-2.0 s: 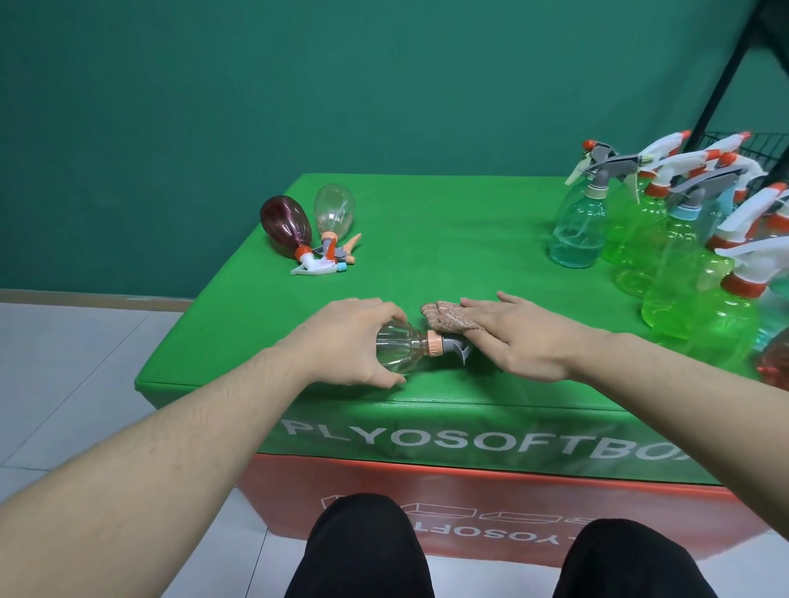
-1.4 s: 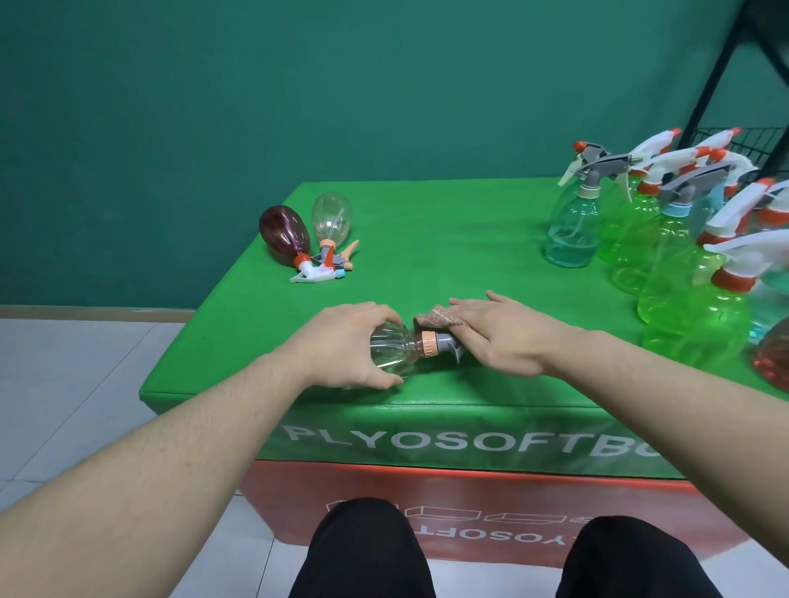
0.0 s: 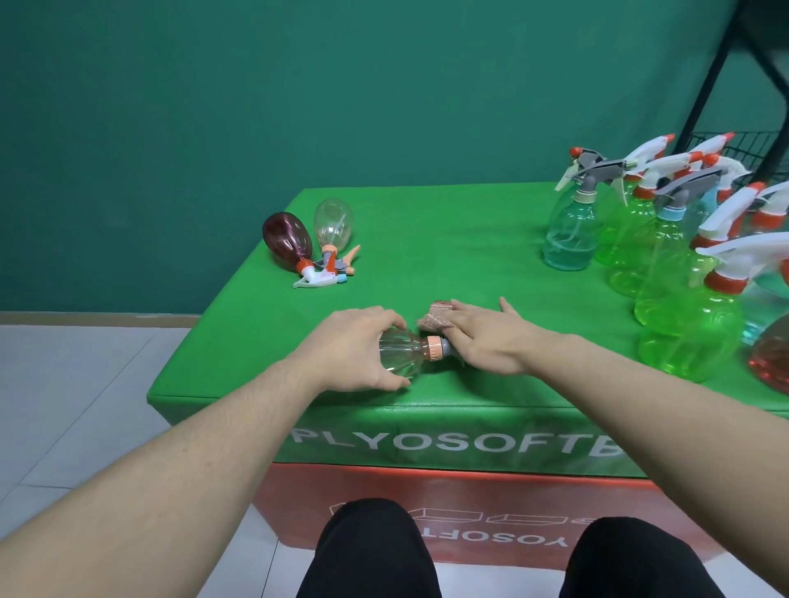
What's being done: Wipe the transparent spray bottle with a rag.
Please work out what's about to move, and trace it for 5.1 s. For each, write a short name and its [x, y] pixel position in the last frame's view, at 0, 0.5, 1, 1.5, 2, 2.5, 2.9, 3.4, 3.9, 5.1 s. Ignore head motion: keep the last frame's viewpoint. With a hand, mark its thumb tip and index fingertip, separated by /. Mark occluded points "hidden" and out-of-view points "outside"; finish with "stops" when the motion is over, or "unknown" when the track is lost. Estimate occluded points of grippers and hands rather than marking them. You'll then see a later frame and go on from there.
transparent spray bottle with grey and peach sprayer: [403, 351] [388, 332] [409, 328] [408, 324] [394, 317] [406, 317] [399, 320] [392, 327] [397, 328] [426, 300]
brown patterned rag: [439, 316] [464, 299] [459, 276] [458, 309] [444, 304] [437, 275] [413, 269] [402, 260] [409, 256] [458, 268]
left hand: [413, 377]/[406, 319] [403, 360]/[382, 307] [431, 356]/[405, 300] [431, 345]/[402, 300] [420, 320]/[391, 294] [409, 303]/[406, 295] [407, 301]/[401, 293] [402, 296]/[400, 291] [400, 302]/[406, 297] [458, 288]/[420, 277]
right hand: [442, 323]/[426, 311] [477, 289]/[457, 295] [465, 271]/[444, 278] [468, 311]/[446, 289] [464, 272]/[441, 283] [440, 279]/[421, 292] [410, 273]/[406, 278] [386, 272]/[387, 250] [400, 265]/[406, 246] [470, 261]/[441, 274]

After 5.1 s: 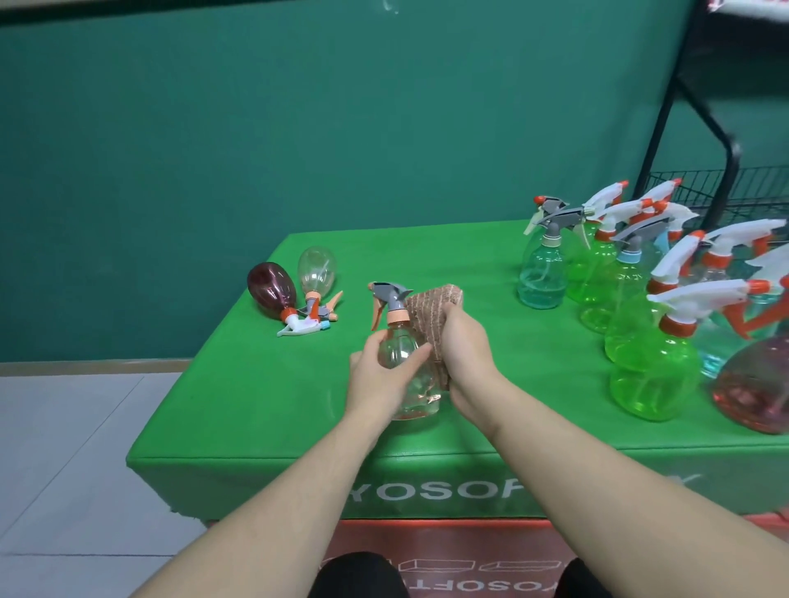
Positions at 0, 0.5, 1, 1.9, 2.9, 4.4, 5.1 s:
transparent spray bottle with grey and peach sprayer: [403, 350] [417, 351] [413, 350] [399, 359] [400, 370] [390, 370] [397, 346]
brown patterned rag: [432, 318] [439, 296] [439, 329] [407, 327] [403, 354] [396, 329] [393, 394]
left hand: [432, 339]/[397, 327] [433, 363]/[421, 324] [420, 341]/[406, 345] [391, 345]/[418, 350] [374, 342]/[420, 351] [382, 351]/[414, 353] [372, 344]/[417, 359]
right hand: [442, 312]/[416, 324] [429, 307]/[421, 295] [440, 342]/[419, 335] [402, 353]/[396, 317] [401, 364]/[392, 337] [393, 341]/[389, 313] [399, 431]/[390, 373]

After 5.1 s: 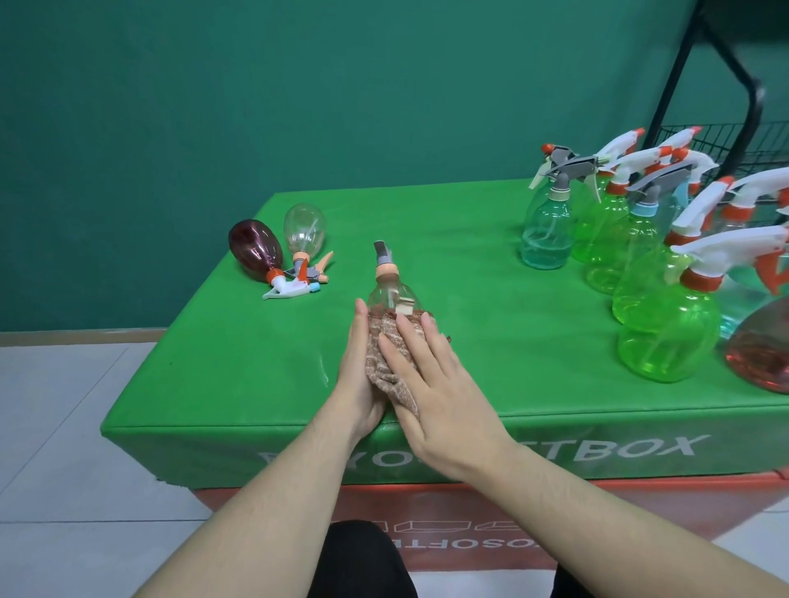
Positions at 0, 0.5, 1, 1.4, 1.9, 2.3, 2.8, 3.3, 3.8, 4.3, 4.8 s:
transparent spray bottle with grey and peach sprayer: [393, 306] [394, 313] [384, 333] [396, 315] [395, 309] [386, 335] [385, 338] [397, 309] [388, 334] [384, 335] [393, 308]
brown patterned rag: [390, 355] [383, 328] [386, 289] [389, 329] [389, 356] [388, 298] [387, 314] [391, 353] [392, 300] [384, 307] [388, 344]
left hand: [366, 302]/[414, 320] [384, 317]/[412, 312] [374, 313]/[410, 319] [379, 297]/[401, 310] [381, 304]/[404, 319] [379, 311]/[412, 309] [376, 317]/[407, 313] [389, 300]/[399, 315] [381, 315]/[413, 316] [381, 316]/[410, 312] [390, 301]/[396, 314]
right hand: [397, 394]/[386, 333] [390, 351]/[384, 301] [381, 304]/[378, 273] [392, 357]/[395, 300] [397, 395]/[391, 332] [390, 309]/[387, 269] [392, 338]/[388, 289] [400, 389]/[395, 331] [397, 316]/[392, 276] [392, 330]/[387, 283] [396, 376]/[393, 318]

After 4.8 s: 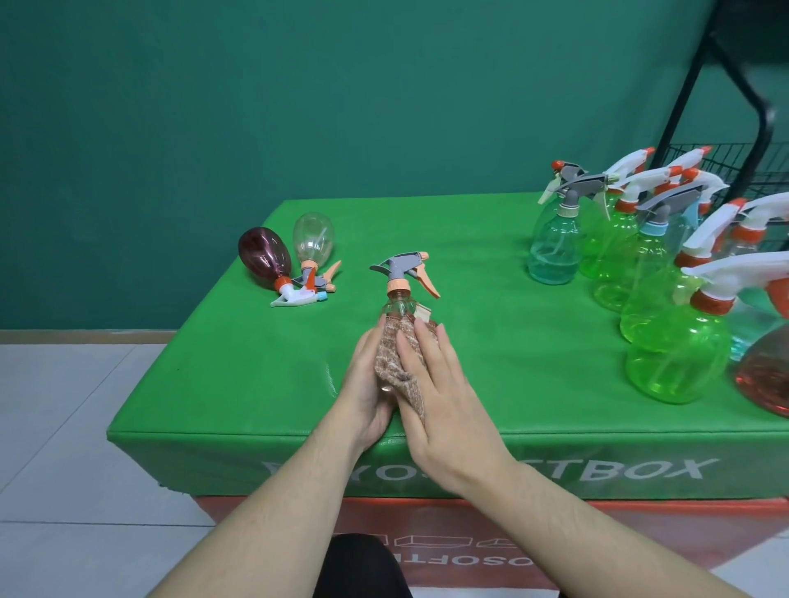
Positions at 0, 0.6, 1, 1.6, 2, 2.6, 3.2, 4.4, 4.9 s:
transparent spray bottle with grey and peach sprayer: [401, 321] [390, 343] [393, 347] [404, 321] [394, 339] [398, 334] [402, 343] [403, 318] [399, 334]
brown patterned rag: [396, 358] [394, 299] [399, 319] [398, 359] [402, 300] [408, 342] [414, 325] [398, 360] [413, 300]
left hand: [398, 314]/[403, 326] [392, 325]/[421, 331] [392, 333]/[421, 336] [386, 323]/[415, 330] [387, 327]/[415, 330] [387, 315]/[405, 326] [396, 325]/[416, 327] [380, 324]/[417, 332] [384, 327]/[419, 335]
right hand: [403, 390]/[402, 331] [395, 314]/[392, 278] [403, 337]/[400, 296] [408, 390]/[401, 335] [402, 316]/[402, 281] [409, 375]/[415, 319] [414, 352]/[416, 302] [404, 392]/[400, 337] [413, 312]/[408, 280]

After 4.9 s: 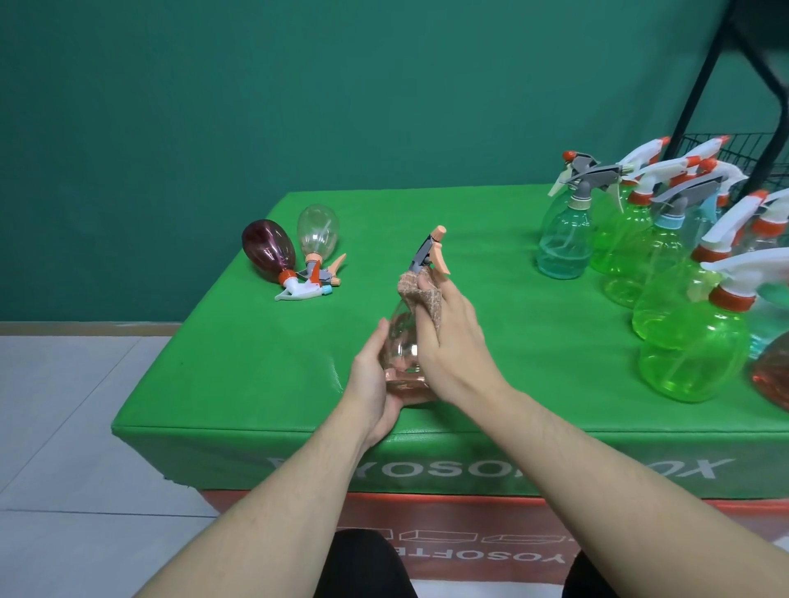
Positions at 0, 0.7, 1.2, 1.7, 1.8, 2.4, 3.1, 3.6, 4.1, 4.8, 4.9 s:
brown patterned rag: [420, 295] [418, 349] [427, 310] [424, 314] [425, 326] [434, 346] [431, 312] [423, 353] [432, 309] [431, 342] [430, 349]
left hand: [390, 322]/[426, 331] [408, 318]/[401, 320] [421, 329]/[424, 320] [414, 328]/[424, 324] [410, 327]/[423, 323] [422, 331]/[419, 321] [415, 329]/[431, 336] [405, 314]/[412, 322] [407, 324]/[431, 332] [413, 324]/[403, 311] [413, 327]/[404, 315]
right hand: [421, 307]/[415, 274] [414, 381]/[416, 324] [428, 326]/[427, 281] [423, 332]/[424, 288] [425, 350]/[427, 300] [432, 376]/[438, 316] [427, 331]/[429, 287] [424, 393]/[424, 332] [431, 324]/[431, 283] [422, 374]/[433, 315] [423, 381]/[435, 320]

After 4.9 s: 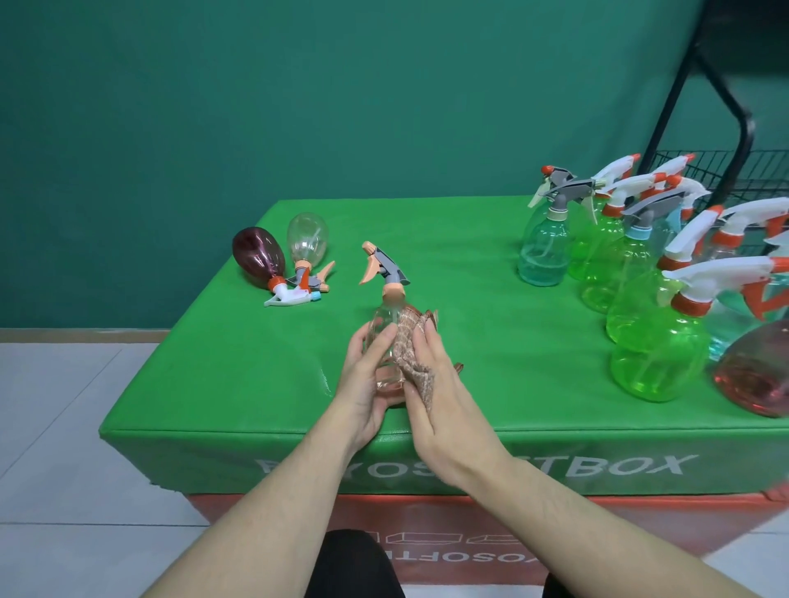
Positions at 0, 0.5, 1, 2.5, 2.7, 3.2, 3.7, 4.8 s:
transparent spray bottle with grey and peach sprayer: [391, 327] [401, 340] [396, 336] [391, 333] [386, 330] [396, 331] [397, 325] [456, 291]
brown patterned rag: [414, 351] [414, 319] [410, 315] [412, 322] [411, 341] [419, 329] [434, 308] [474, 368]
left hand: [397, 331]/[390, 320] [408, 330]/[409, 324] [393, 332]/[408, 332] [374, 331]/[410, 335] [396, 324]/[393, 325] [408, 334]/[413, 325] [419, 345]/[408, 322] [495, 312]/[450, 286]
right hand: [407, 382]/[419, 324] [412, 343]/[416, 295] [408, 338]/[413, 294] [408, 347]/[415, 301] [404, 366]/[414, 315] [415, 350]/[422, 300] [429, 309]/[403, 330] [494, 326]/[452, 326]

